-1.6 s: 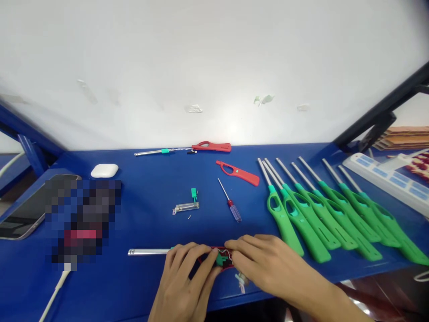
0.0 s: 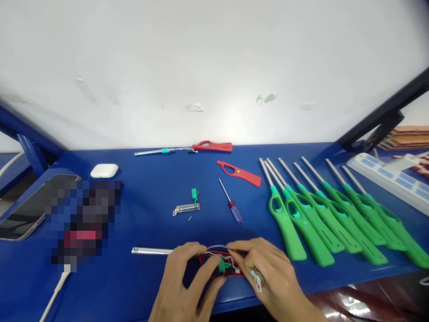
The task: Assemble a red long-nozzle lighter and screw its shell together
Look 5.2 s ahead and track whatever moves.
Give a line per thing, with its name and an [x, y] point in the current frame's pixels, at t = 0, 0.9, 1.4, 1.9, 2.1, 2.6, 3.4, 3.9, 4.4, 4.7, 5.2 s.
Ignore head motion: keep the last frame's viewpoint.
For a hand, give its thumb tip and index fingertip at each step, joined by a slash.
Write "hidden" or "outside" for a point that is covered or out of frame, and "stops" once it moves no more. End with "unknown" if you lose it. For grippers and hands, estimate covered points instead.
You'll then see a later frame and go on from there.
clear fuel tank: [257, 280] [256, 250] [248, 250] [246, 252] [246, 253] [244, 253] [243, 255] [245, 253] [247, 264] [247, 261] [249, 261]
left hand: [207, 269]/[217, 256] [215, 251]/[228, 247] [213, 252]/[228, 245] [213, 253]/[230, 248] [214, 255]/[230, 251] [212, 257]/[230, 252] [216, 255]/[228, 255] [213, 265]/[220, 237] [210, 276]/[218, 254] [210, 273]/[222, 258] [207, 277]/[221, 264]
right hand: [239, 256]/[246, 276] [255, 251]/[246, 227] [253, 255]/[242, 248] [258, 256]/[242, 243] [256, 255]/[240, 244] [256, 257]/[240, 245] [255, 264]/[239, 248] [248, 255]/[238, 239] [246, 265]/[240, 257] [250, 265]/[241, 255] [257, 263]/[240, 254]

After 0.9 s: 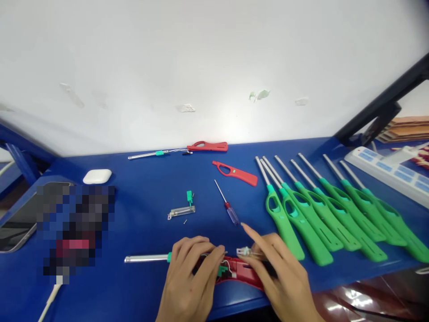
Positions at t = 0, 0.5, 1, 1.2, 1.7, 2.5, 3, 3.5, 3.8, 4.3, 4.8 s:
clear fuel tank: [251, 253] [243, 253] [242, 256] [241, 257] [240, 257] [239, 259] [240, 256] [242, 267] [243, 264] stops
left hand: [210, 255]/[223, 251] [208, 256]/[223, 249] [209, 257]/[225, 252] [210, 260]/[225, 255] [208, 262]/[226, 256] [211, 260]/[224, 259] [208, 270]/[213, 241] [205, 282]/[213, 259] [206, 278]/[217, 262] [203, 282]/[217, 268] [206, 277]/[216, 261]
right hand: [251, 253]/[240, 230] [249, 257]/[237, 252] [254, 259]/[237, 246] [252, 258]/[235, 248] [252, 259]/[235, 249] [252, 267]/[234, 251] [243, 258]/[233, 243] [242, 269]/[235, 261] [246, 268]/[236, 258] [253, 266]/[235, 258] [259, 270]/[233, 258]

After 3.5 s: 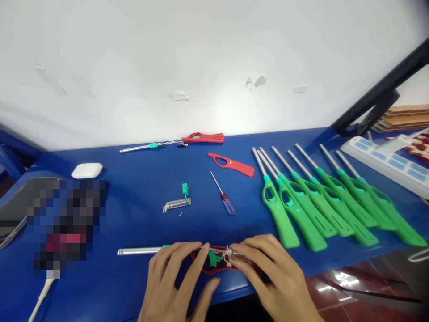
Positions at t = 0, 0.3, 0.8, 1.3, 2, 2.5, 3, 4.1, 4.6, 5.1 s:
clear fuel tank: [239, 256] [239, 253] [241, 252] [240, 251] [240, 253] [241, 252] [241, 252] [240, 252] [239, 252] [237, 246]
left hand: [202, 271]/[209, 249] [203, 268]/[213, 251] [200, 271]/[214, 258] [203, 266]/[212, 251] [206, 268]/[216, 251] [206, 268]/[217, 251] [206, 267]/[217, 250] [205, 269]/[216, 249] [206, 267]/[217, 249] [167, 257]/[185, 244]
right hand: [238, 257]/[231, 250] [242, 256]/[232, 248] [249, 255]/[231, 247] [255, 258]/[229, 247] [251, 256]/[229, 246] [262, 260]/[233, 248] [260, 256]/[236, 246] [252, 256]/[232, 247] [252, 255]/[230, 243] [248, 250]/[229, 238]

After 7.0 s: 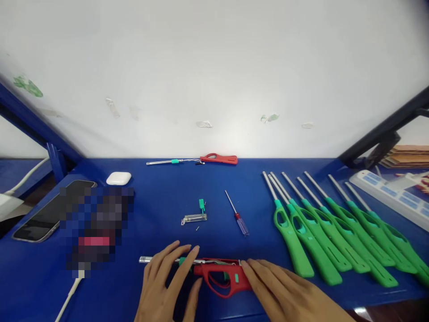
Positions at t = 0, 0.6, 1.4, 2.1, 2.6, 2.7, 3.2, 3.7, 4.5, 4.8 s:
red long-nozzle lighter body: [213, 267] [213, 268] [212, 267] [212, 269] [213, 269] [214, 268] [213, 268] [213, 271] [214, 276] [215, 272]
left hand: [187, 272]/[197, 248] [188, 274]/[204, 258] [186, 273]/[204, 257] [185, 277]/[204, 259] [184, 270]/[205, 258] [183, 268]/[205, 257] [188, 272]/[201, 251] [192, 264]/[199, 259] [188, 274]/[208, 260] [193, 269]/[210, 254]
right hand: [273, 294]/[242, 270] [264, 292]/[241, 265] [260, 281]/[239, 263] [260, 277]/[238, 261] [258, 276]/[238, 261] [257, 275]/[238, 258] [256, 273]/[237, 255] [256, 280]/[238, 255] [243, 285]/[232, 261] [240, 286]/[230, 261]

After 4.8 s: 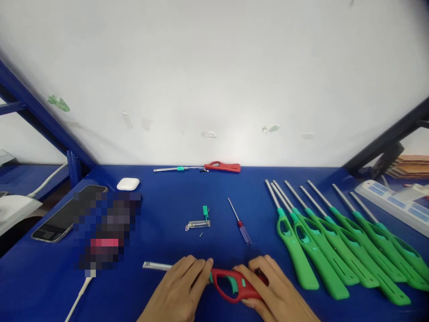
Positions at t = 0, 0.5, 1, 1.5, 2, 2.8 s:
red long-nozzle lighter body: [217, 279] [219, 272] [217, 271] [210, 271] [202, 269] [198, 268]
red shell cover half: [240, 284] [243, 277] [242, 272] hidden hidden hidden
left hand: [196, 275]/[213, 261] [198, 264]/[212, 251] [204, 272]/[215, 256] [206, 275]/[220, 251] [202, 270]/[210, 249] [202, 269]/[208, 247]
right hand: [242, 295]/[232, 269] [258, 292]/[251, 265] [254, 283]/[247, 273] [264, 263]/[246, 253] [257, 260]/[245, 248] [245, 263]/[239, 247]

